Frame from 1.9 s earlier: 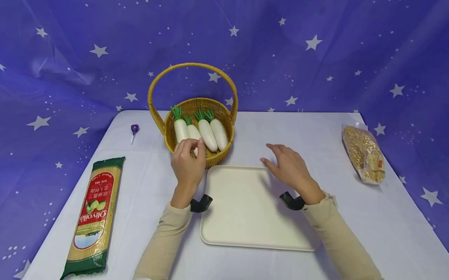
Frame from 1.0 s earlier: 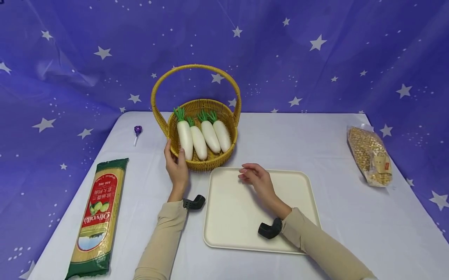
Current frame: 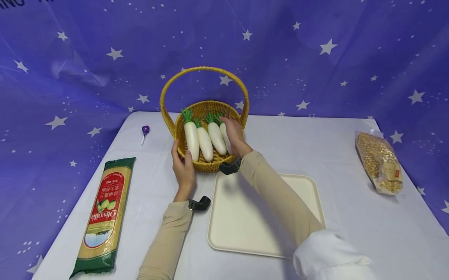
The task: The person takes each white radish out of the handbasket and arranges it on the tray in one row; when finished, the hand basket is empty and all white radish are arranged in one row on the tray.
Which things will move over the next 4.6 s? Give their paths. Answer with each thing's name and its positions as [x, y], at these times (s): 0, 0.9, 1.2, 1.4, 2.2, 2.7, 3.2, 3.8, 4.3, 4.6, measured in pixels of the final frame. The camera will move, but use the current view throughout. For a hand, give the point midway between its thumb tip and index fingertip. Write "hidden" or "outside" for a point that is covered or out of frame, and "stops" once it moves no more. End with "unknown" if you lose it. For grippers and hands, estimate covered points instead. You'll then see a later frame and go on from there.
white radish with green top: [225, 136] [224, 139] [223, 139] [222, 136] [215, 139] [225, 194] [224, 213] stops
right hand: [221, 116] [218, 134] [217, 132] [218, 130] [219, 135] [224, 197] [218, 215] [216, 211] [217, 210] [222, 207]

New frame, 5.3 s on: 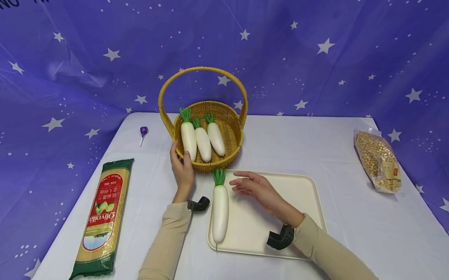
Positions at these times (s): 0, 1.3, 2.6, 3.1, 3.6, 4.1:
white radish with green top: [215, 138] [215, 138] [213, 136] [211, 129] [230, 150] [251, 209]
right hand: [235, 178] [219, 122] [209, 131] [211, 125] [232, 149] [250, 207]

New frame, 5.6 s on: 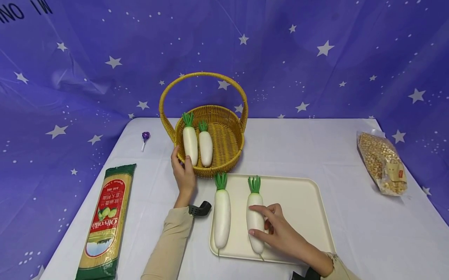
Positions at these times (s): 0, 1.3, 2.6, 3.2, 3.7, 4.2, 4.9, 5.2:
white radish with green top: [206, 148] [206, 148] [205, 147] [204, 145] [204, 140] [243, 166] [291, 215] [293, 222]
right hand: [249, 220] [218, 129] [202, 143] [200, 141] [203, 136] [243, 167] [289, 215] [289, 223]

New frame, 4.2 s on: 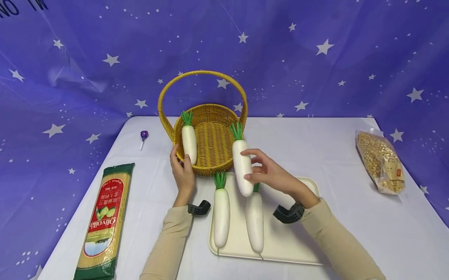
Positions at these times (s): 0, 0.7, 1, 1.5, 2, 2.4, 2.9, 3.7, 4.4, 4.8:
white radish with green top: [242, 166] [291, 214] [293, 221] [292, 222] [291, 222] stops
right hand: [242, 166] [288, 214] [288, 222] [287, 221] [285, 221] [286, 221] [281, 191] [208, 122] [193, 139] [193, 141]

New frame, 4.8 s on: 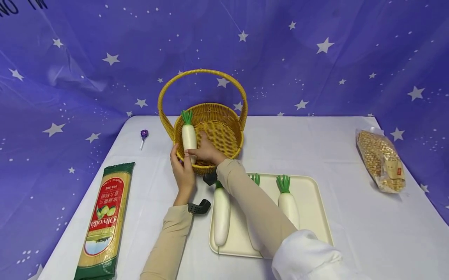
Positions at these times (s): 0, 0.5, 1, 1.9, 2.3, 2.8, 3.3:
white radish with green top: [189, 142] [189, 141] [189, 136] [225, 132] [277, 174] [319, 218] [320, 223]
right hand: [193, 140] [188, 142] [184, 139] [226, 133] [282, 178] [320, 220] [312, 226]

